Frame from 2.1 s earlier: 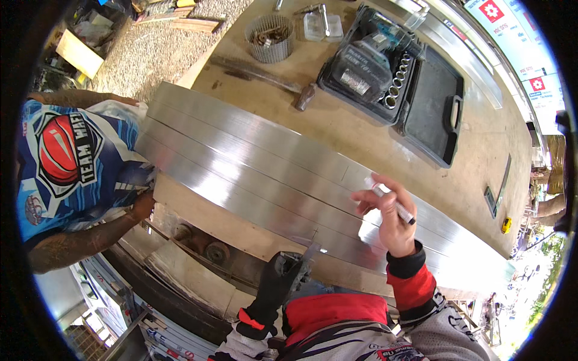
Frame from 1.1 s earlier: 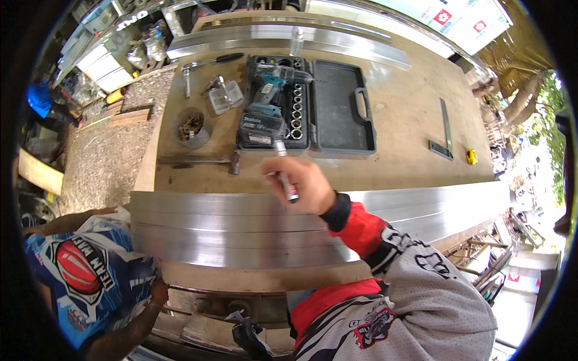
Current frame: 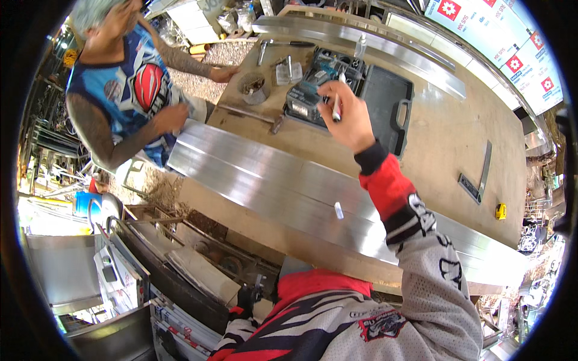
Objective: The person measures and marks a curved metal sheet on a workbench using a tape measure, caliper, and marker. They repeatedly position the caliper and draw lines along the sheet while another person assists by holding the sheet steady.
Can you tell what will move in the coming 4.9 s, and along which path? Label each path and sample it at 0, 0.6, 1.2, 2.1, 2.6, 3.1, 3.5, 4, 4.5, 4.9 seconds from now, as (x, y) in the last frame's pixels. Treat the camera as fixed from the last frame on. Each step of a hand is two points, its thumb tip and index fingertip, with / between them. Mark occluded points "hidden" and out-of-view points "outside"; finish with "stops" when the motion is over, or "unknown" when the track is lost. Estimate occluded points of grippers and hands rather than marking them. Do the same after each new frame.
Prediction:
white marker pen: (339, 99) (312, 90) (270, 113) (318, 215) (313, 216) (311, 214) (312, 213) (356, 152) (352, 153) (356, 180)
steel vernier caliper: (258, 287) (262, 277) (245, 270) (270, 274) (281, 276) (283, 276) (286, 282) (258, 283) (276, 245) (281, 270)
metal hole saw bit: hidden hidden (250, 117) (304, 213) (297, 214) (295, 213) (296, 212) (347, 155) (344, 155) (350, 158)
left hand: (261, 290)/(261, 289) (262, 268)/(264, 270) (245, 272)/(247, 274) (271, 278)/(269, 274) (281, 281)/(280, 281) (280, 279)/(281, 279) (278, 288)/(280, 289) (268, 288)/(262, 283) (285, 248)/(284, 213) (280, 271)/(278, 247)
right hand: (324, 108)/(328, 93) (296, 98)/(300, 82) (255, 128)/(254, 106) (303, 221)/(305, 208) (298, 222)/(299, 212) (297, 220)/(297, 212) (297, 217)/(301, 209) (348, 160)/(351, 154) (351, 159)/(349, 154) (342, 189)/(344, 187)

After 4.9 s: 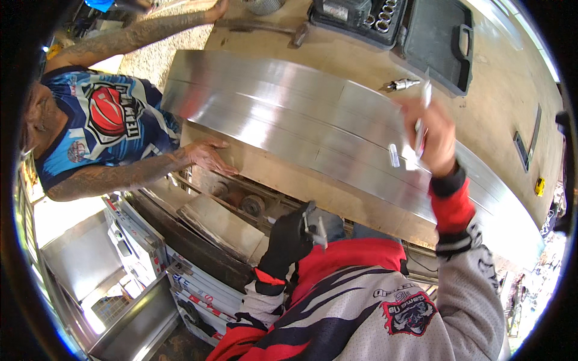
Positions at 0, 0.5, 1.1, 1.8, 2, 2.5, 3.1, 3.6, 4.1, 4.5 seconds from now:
white marker pen: (423, 117) (350, 175) (353, 184) (345, 183) (340, 179) (342, 174) (342, 178) (336, 184) (337, 171) (353, 137)
steel vernier caliper: (314, 229) (288, 244) (279, 248) (294, 222) (295, 211) (298, 190) (296, 190) (288, 196) (277, 208) (275, 218)
left hand: (312, 230)/(310, 199) (289, 249)/(288, 238) (285, 252)/(279, 245) (297, 229)/(293, 223) (297, 219)/(293, 210) (300, 197)/(296, 192) (299, 199)/(296, 197) (290, 202)/(288, 199) (284, 213)/(282, 203) (279, 220)/(277, 212)
right hand: (403, 128)/(406, 125) (347, 181)/(341, 175) (340, 187)/(339, 178) (345, 202)/(338, 188) (339, 200)/(335, 188) (342, 190)/(333, 176) (340, 196)/(329, 180) (330, 202)/(329, 188) (335, 186)/(327, 177) (336, 158)/(336, 136)

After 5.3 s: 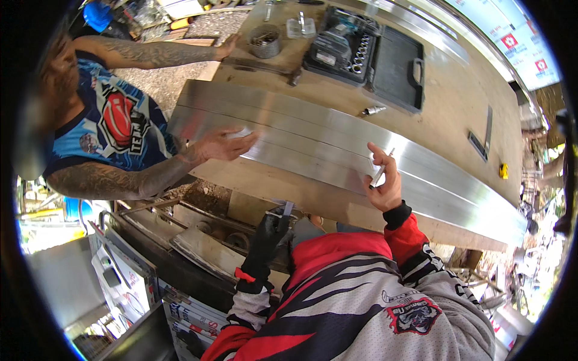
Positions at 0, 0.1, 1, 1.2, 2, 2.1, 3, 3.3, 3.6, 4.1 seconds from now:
white marker pen: (382, 169) (397, 179) (507, 226) (506, 222) (513, 223) (513, 223) (502, 222) (501, 221) (491, 221) (487, 222)
steel vernier caliper: (284, 213) (298, 211) (419, 250) (420, 265) (460, 241) (460, 240) (463, 238) stops
left hand: (291, 225)/(286, 217) (300, 222)/(298, 217) (422, 243)/(420, 241) (423, 256)/(422, 254) (462, 239)/(459, 240) (462, 238)/(459, 239) (464, 239)/(462, 239) stops
right hand: (373, 177)/(376, 150) (385, 186)/(391, 165) (501, 223)/(508, 217) (500, 222)/(507, 215) (507, 223)/(512, 216) (508, 223)/(512, 217) (498, 224)/(499, 217) (499, 223)/(494, 213) (488, 225)/(485, 221) (484, 226)/(482, 222)

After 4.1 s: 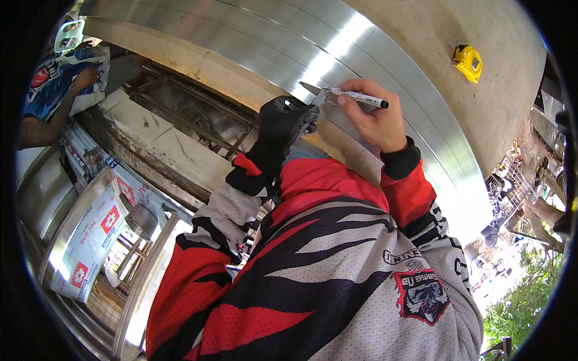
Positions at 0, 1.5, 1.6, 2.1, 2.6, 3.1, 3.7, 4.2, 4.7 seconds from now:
white marker pen: (359, 97) (460, 175) (477, 193) (489, 231) (489, 241) (462, 256) (445, 260) (453, 256) (466, 247)
steel vernier caliper: (314, 106) (334, 180) (361, 194) (433, 225) (467, 241) (440, 242) (437, 236) stops
left hand: (311, 109)/(312, 108) (335, 183)/(332, 177) (362, 194)/(359, 190) (435, 226)/(431, 222) (467, 242)/(468, 236) (445, 234)/(443, 234) (442, 232)/(442, 226) stops
right hand: (344, 99)/(343, 89) (451, 170)/(454, 161) (470, 189)/(474, 180) (486, 227)/(489, 221) (489, 238)/(491, 230) (462, 251)/(468, 246) (443, 252)/(452, 251) (451, 248)/(458, 247) (466, 243)/(469, 235)

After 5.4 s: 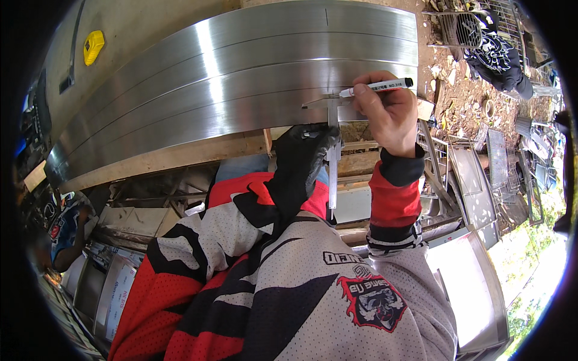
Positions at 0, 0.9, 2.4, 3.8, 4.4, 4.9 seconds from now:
white marker pen: (377, 87) (385, 88) (390, 117) (404, 155) (419, 139) (409, 120)
steel vernier caliper: (333, 149) (333, 148) (254, 58) (333, 3) stops
left hand: (331, 131)/(331, 127) (331, 131)/(330, 126) (247, 120)/(208, 91) (336, 26)/(337, 7) (342, 22)/(339, 3) (341, 20)/(339, 3)
right hand: (358, 88)/(355, 86) (364, 88)/(362, 84) (340, 91)/(372, 74) (376, 140)/(399, 134) (418, 132)/(417, 104) (398, 104)/(398, 91)

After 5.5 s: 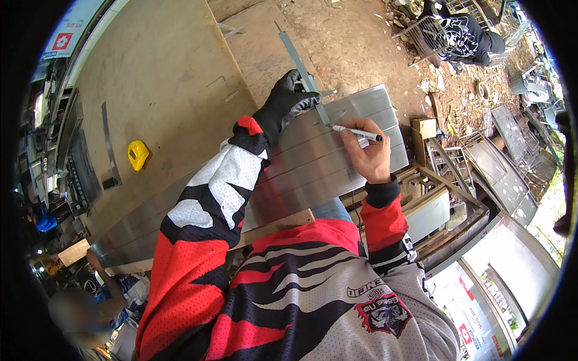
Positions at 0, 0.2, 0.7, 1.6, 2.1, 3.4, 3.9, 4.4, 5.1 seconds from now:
white marker pen: (358, 133) (356, 132) (363, 129) (292, 65) (97, 225) (170, 280) (111, 234) (114, 233) (118, 243)
steel vernier caliper: (305, 79) (305, 79) (305, 77) (223, 179) (197, 237) (196, 248) (187, 255) (191, 260) (185, 261)
left hand: (317, 94)/(309, 76) (317, 94)/(310, 76) (317, 94)/(310, 77) (231, 178)/(221, 161) (212, 242)/(203, 236) (204, 245)/(197, 243) (197, 247)/(192, 251) (194, 251)/(191, 256) (189, 252)/(186, 255)
right hand: (345, 132)/(348, 126) (343, 131)/(346, 126) (350, 127)/(352, 123) (272, 68)/(258, 61) (103, 223)/(97, 231) (173, 274)/(167, 281) (114, 240)/(111, 236) (120, 241)/(113, 233) (130, 255)/(118, 246)

